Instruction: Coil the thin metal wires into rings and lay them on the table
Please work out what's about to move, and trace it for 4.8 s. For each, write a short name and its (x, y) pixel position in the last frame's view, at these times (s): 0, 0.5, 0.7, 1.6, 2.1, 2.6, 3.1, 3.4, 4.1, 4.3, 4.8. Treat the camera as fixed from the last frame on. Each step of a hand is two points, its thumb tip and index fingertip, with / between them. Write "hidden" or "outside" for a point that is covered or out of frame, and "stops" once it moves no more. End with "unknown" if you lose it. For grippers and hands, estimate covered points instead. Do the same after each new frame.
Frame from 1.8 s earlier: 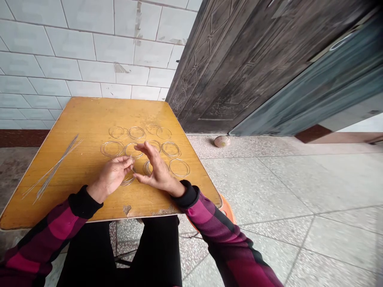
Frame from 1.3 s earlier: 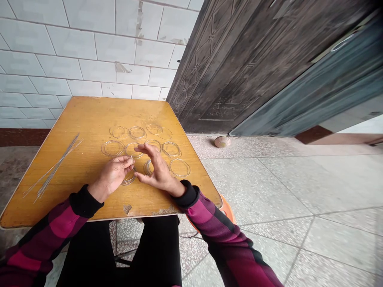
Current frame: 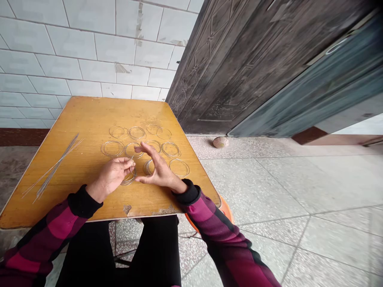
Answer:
left hand: (135, 163)/(132, 164) (133, 159)/(129, 160) (134, 162)/(131, 163) (135, 165)/(133, 166) (138, 164)/(138, 166) (136, 162)/(146, 167) (131, 159)/(145, 162) (126, 157)/(144, 161) (132, 156)/(145, 163) (132, 156)/(144, 166) (126, 148)/(140, 166)
right hand: (134, 182)/(141, 141) (133, 185)/(153, 135) (134, 187)/(147, 137) (140, 165)/(133, 157) (144, 163)/(137, 167) (148, 162)/(142, 164) (147, 158)/(144, 161) (146, 159)/(144, 161) (147, 159)/(144, 161) (145, 161)/(140, 163) (142, 162)/(138, 165)

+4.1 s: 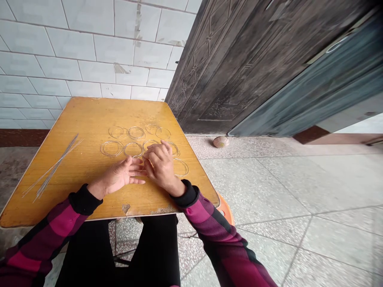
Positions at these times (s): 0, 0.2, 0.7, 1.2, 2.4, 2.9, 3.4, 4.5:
thin metal wire: (141, 162) (140, 163) (138, 164) (138, 163) (137, 162) (132, 164) (135, 162) (149, 149)
left hand: (130, 155)/(143, 163) (131, 156)/(142, 166) (124, 148)/(138, 165) (125, 147)/(141, 162) (125, 148)/(138, 161) (123, 150)/(135, 163) (125, 149)/(137, 160) (127, 149)/(136, 156)
right hand: (146, 158)/(142, 161) (143, 161)/(139, 163) (141, 162)/(137, 164) (142, 158)/(140, 161) (139, 160)/(137, 154) (135, 170)/(134, 157) (136, 165)/(135, 155) (156, 146)/(154, 149)

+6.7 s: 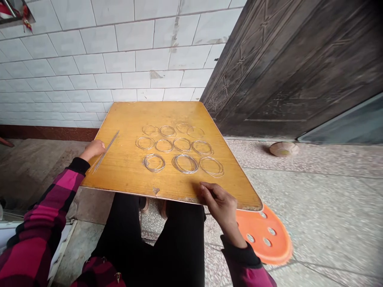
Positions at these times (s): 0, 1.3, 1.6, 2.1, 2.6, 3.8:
thin metal wire: hidden (100, 156) (113, 144) (160, 141) (164, 145) (171, 145)
left hand: (105, 152)/(103, 152) (103, 151)/(102, 151) (114, 142)/(114, 142) (162, 138)/(159, 136) (154, 133)/(154, 137) (163, 143)/(158, 153)
right hand: (201, 186)/(199, 186) (198, 185)/(195, 185) (203, 176)/(200, 176) (168, 150)/(159, 146) (197, 152)/(185, 157) (182, 143)/(181, 154)

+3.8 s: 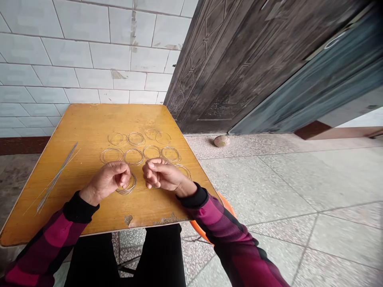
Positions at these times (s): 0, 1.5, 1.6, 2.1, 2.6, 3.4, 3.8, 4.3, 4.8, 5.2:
thin metal wire: (137, 167) (138, 186) (139, 185) (135, 164) (136, 166) (136, 165) (135, 165) (136, 165) (134, 164) (134, 169)
left hand: (127, 166)/(123, 178) (136, 187)/(134, 189) (137, 186)/(135, 188) (128, 164)/(125, 162) (131, 167)/(128, 167) (130, 166)/(127, 165) (129, 166)/(125, 165) (129, 166)/(127, 166) stops
right hand: (148, 164)/(149, 176) (143, 183)/(143, 184) (142, 181)/(143, 183) (132, 195)/(140, 144) (130, 190)/(145, 145) (131, 189)/(147, 144) (130, 190)/(147, 144) (131, 188)/(147, 146) (136, 198)/(147, 143) (133, 195)/(141, 147)

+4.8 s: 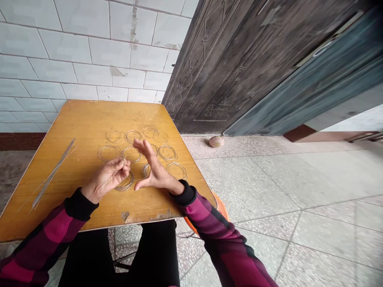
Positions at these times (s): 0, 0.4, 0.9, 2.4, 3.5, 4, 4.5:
thin metal wire: (132, 161) (132, 166) (129, 175) (131, 167) (132, 164) (131, 163) (132, 166)
left hand: (127, 164)/(124, 163) (126, 164)/(125, 165) (128, 170)/(127, 173) (119, 152)/(125, 162) (121, 157)/(118, 166) (123, 158)/(120, 168) (131, 167)/(134, 168)
right hand: (133, 194)/(145, 140) (130, 191)/(140, 144) (135, 184)/(133, 150) (141, 160)/(141, 164) (137, 159)/(139, 152) (139, 159)/(137, 161) (136, 169)/(133, 173)

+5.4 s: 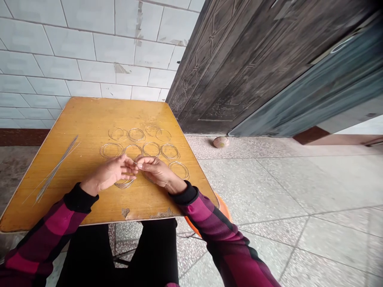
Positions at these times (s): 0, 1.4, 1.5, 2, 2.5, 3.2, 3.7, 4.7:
thin metal wire: (134, 166) (136, 163) (135, 163) (135, 163) (135, 165) (134, 166) (139, 163) (153, 152)
left hand: (125, 154)/(133, 164) (124, 151)/(136, 163) (123, 150)/(135, 164) (118, 148)/(133, 162) (117, 147)/(132, 158) (125, 151)/(131, 160) (122, 149)/(133, 155) (124, 150)/(126, 153)
right hand: (139, 165)/(138, 168) (137, 163)/(137, 164) (137, 163)/(137, 165) (135, 163)/(135, 165) (135, 164)/(134, 167) (133, 164)/(133, 167) (138, 158)/(135, 159) (156, 158)/(154, 162)

